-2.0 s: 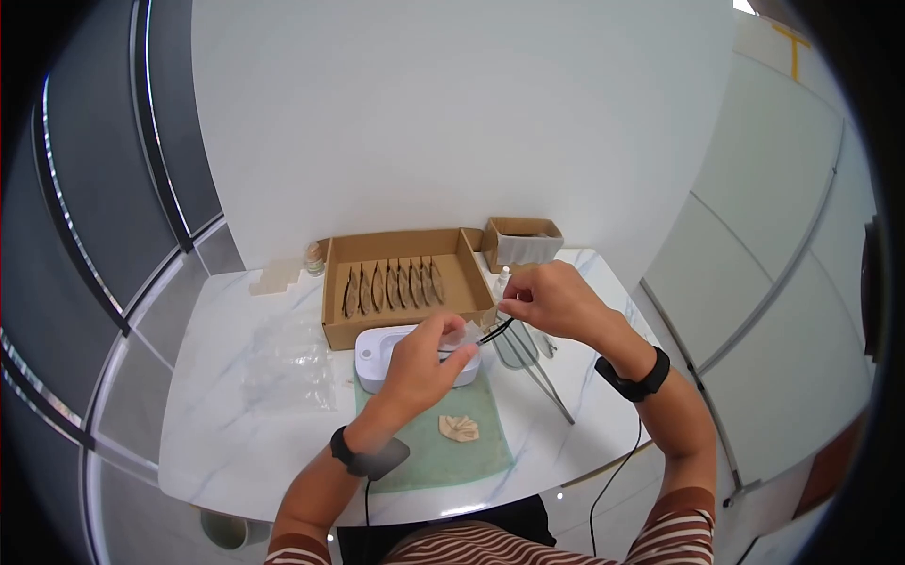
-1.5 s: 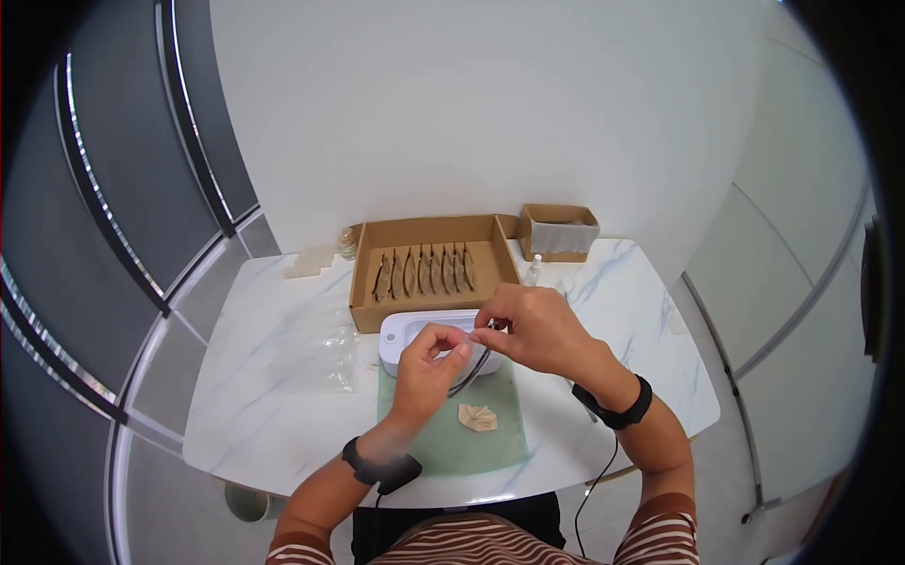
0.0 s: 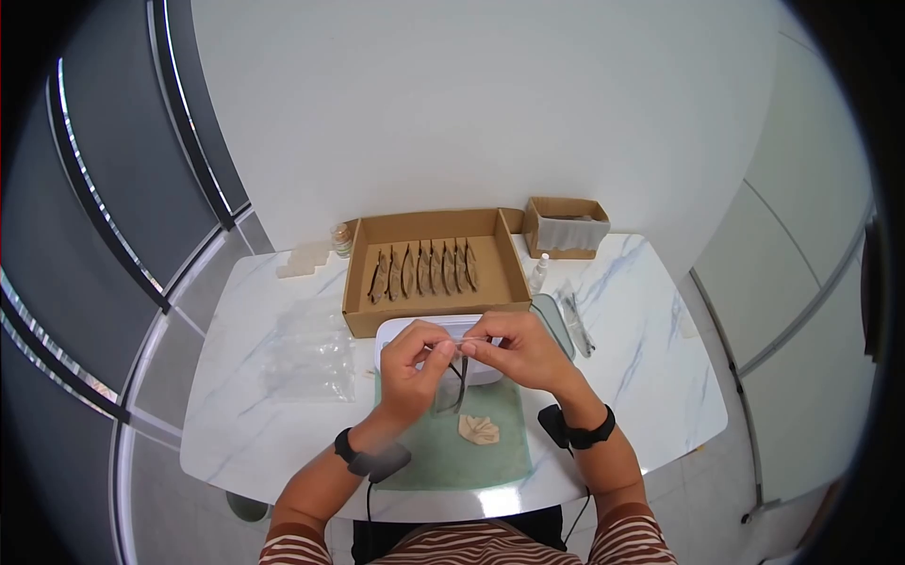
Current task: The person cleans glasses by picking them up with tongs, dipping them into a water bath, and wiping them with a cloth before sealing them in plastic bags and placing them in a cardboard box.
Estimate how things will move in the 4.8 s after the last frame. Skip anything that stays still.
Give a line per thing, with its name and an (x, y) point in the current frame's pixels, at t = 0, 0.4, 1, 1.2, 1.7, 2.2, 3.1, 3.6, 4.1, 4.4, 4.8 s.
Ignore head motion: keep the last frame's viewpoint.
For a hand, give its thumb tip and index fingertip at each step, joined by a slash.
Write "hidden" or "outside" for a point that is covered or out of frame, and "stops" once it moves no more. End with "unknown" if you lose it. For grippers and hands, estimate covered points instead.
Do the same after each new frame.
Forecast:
black-framed glasses: (460, 384) (454, 389) (445, 383) (447, 384) (458, 391) (463, 414) (531, 411) (556, 385) (618, 362) (608, 323) (599, 323)
clear plastic zip bag: (452, 380) (449, 383) (440, 374) (443, 374) (456, 383) (464, 405) (529, 403) (552, 375) (616, 354) (604, 323) (594, 320)
left hand: (447, 344)/(448, 345) (441, 340)/(443, 344) (415, 318)/(422, 322) (416, 317)/(424, 320) (422, 322)/(431, 324) (465, 352)/(468, 344) (511, 431)/(515, 395) (537, 412)/(530, 383) (586, 411)/(585, 378) (567, 409)/(569, 387) (560, 403)/(564, 384)
right hand: (465, 346)/(468, 345) (469, 342)/(470, 340) (459, 376)/(468, 340) (451, 406)/(471, 377) (457, 403)/(474, 390) (470, 389)/(478, 368) (547, 392)/(546, 383) (547, 403)/(551, 387) (617, 353)/(613, 349) (608, 317)/(607, 318) (602, 317)/(603, 311)

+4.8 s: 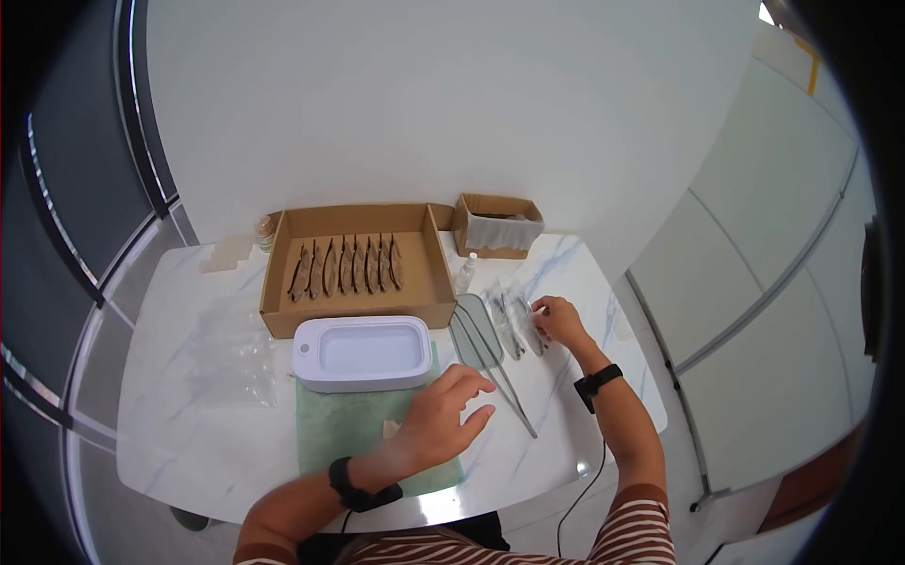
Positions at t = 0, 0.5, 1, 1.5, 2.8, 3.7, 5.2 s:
clear plastic zip bag: hidden hidden hidden hidden (244, 386) (289, 355) (348, 336)
left hand: (487, 411)/(491, 392) (482, 406)/(487, 389) (480, 405)/(483, 389) (347, 389)/(346, 385) (228, 388)/(223, 384) (273, 372)/(260, 371) (370, 360)/(350, 303)
right hand: (532, 319)/(534, 312) (526, 333)/(525, 324) (538, 312)/(540, 304) (436, 349)/(432, 346) (254, 378)/(252, 359) (319, 362)/(313, 347) (382, 330)/(364, 328)

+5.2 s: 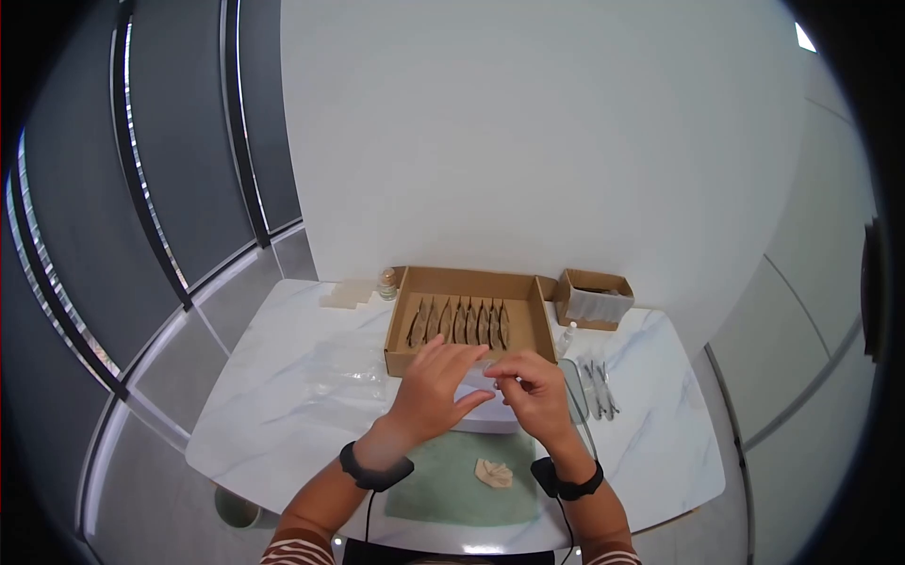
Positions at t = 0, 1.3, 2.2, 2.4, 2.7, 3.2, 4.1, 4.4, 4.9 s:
black-framed glasses: (503, 325) (503, 325) (503, 325) (503, 325) (503, 325) (503, 325) (508, 322) (508, 318) (525, 307)
clear plastic zip bag: (477, 376) (471, 375) (469, 377) (464, 376) (437, 349) (440, 348) (443, 349) (438, 346) (448, 355)
left hand: (490, 397)/(484, 350) (476, 389)/(482, 355) (474, 397)/(481, 351) (475, 394)/(474, 359) (451, 363)/(439, 330) (449, 366)/(441, 329) (449, 365)/(444, 333) (446, 362)/(440, 331) (453, 368)/(448, 340)
right hand: (504, 375)/(491, 371) (488, 391)/(488, 382) (475, 399)/(473, 379) (474, 401)/(470, 382) (535, 339)/(529, 332) (514, 340)/(521, 335) (515, 324)/(521, 328) (514, 326)/(524, 327) (560, 306)/(559, 311)

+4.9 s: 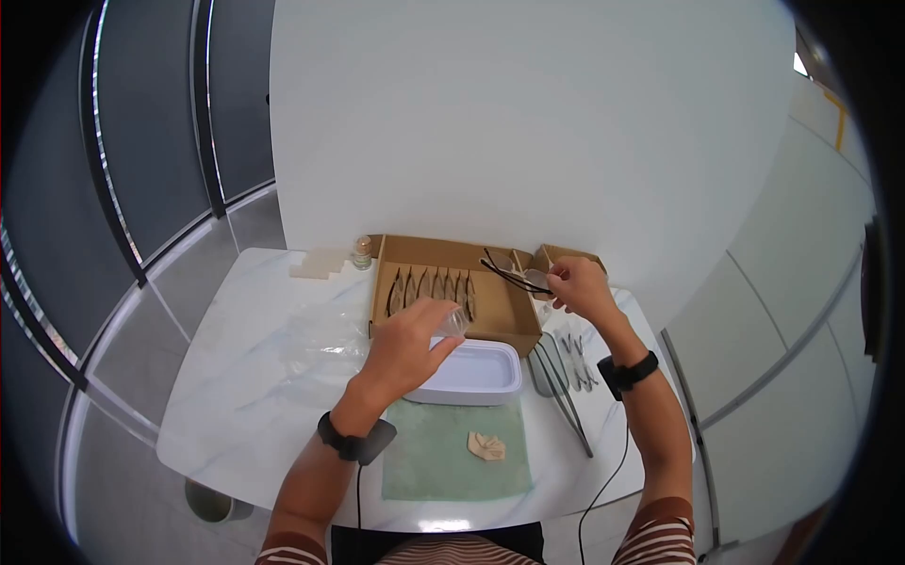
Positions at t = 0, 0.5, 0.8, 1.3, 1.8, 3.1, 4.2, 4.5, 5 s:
black-framed glasses: (519, 278) (529, 357) (527, 359) (515, 370) (513, 369) (498, 399) (476, 382) (481, 383) (488, 385)
clear plastic zip bag: (451, 325) (460, 342) (464, 347) (489, 366) (484, 363) (487, 390) (466, 375) (470, 377) (471, 380)
left hand: (456, 339)/(451, 309) (464, 352)/(463, 323) (472, 359)/(473, 329) (504, 383)/(500, 352) (495, 364)/(488, 348) (484, 349)/(488, 341) (459, 327)/(459, 329) (468, 333)/(467, 335) (477, 338)/(476, 340)
right hand: (553, 279)/(551, 284) (565, 347)/(567, 355) (562, 347)/(564, 358) (545, 339)/(546, 339) (532, 333)/(538, 329) (504, 365)/(505, 353) (504, 339)/(503, 336) (499, 339)/(497, 334) (494, 343)/(492, 343)

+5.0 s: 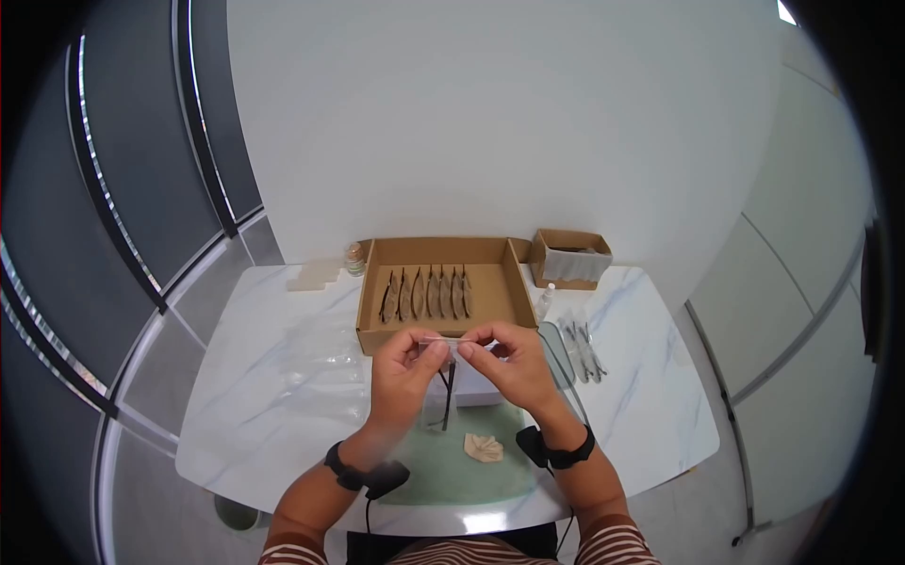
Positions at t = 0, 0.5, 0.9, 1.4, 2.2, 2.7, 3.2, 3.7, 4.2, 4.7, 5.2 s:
black-framed glasses: (447, 394) (446, 395) (446, 399) (439, 397) (454, 393) (521, 380) (638, 339) (606, 349) stops
clear plastic zip bag: (440, 387) (439, 387) (438, 391) (436, 386) (453, 380) (507, 367) (631, 331) (601, 345) stops
left hand: (441, 343)/(443, 345) (442, 343)/(444, 345) (443, 346)/(445, 347) (428, 338)/(430, 338) (426, 337)/(426, 337) (440, 337)/(442, 337) (606, 402)/(603, 386) (629, 396)/(623, 378) (625, 397)/(621, 381) (533, 398)/(501, 415) (345, 405)/(341, 381)
right hand: (462, 347)/(463, 346) (458, 348)/(460, 345) (461, 351)/(461, 349) (458, 355)/(458, 331) (447, 408)/(466, 375) (523, 390)/(529, 379) (637, 346)/(636, 343) (607, 355)/(605, 350) (612, 352)/(610, 347) (608, 330)/(627, 345) (448, 381)/(486, 400)

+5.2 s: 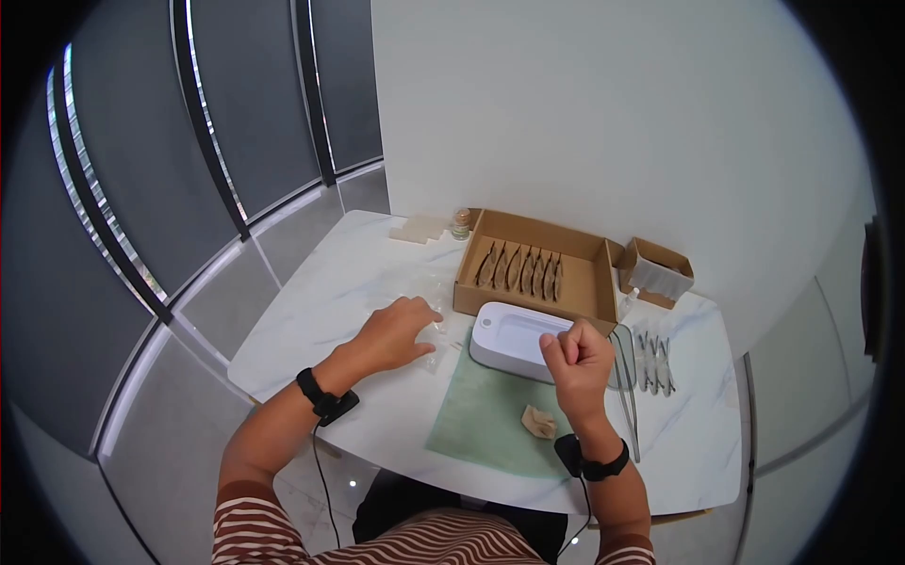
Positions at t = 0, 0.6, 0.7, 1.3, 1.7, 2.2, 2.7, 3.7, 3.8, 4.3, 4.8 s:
clear plastic zip bag: (427, 346) (428, 340) (431, 336) (434, 290) (494, 263) (541, 274) (546, 287) (546, 283) (546, 283) (532, 260) (512, 244)
left hand: (429, 346)/(432, 322) (424, 364)/(434, 340) (426, 359)/(435, 336) (423, 308)/(426, 282) (503, 281)/(497, 244) (542, 294)/(538, 256) (554, 303)/(551, 267) (553, 299)/(554, 265) (553, 298)/(553, 263) (535, 276)/(530, 242) (517, 255)/(508, 227)
right hand: (542, 336)/(571, 361) (541, 307)/(569, 330) (540, 308)/(567, 330) (520, 314)/(545, 328) (537, 305)/(544, 296) (581, 283)/(581, 273) (561, 298)/(564, 281) (569, 288)/(556, 296) (570, 288)/(556, 295) (614, 282)/(605, 273) (591, 290)/(595, 290)

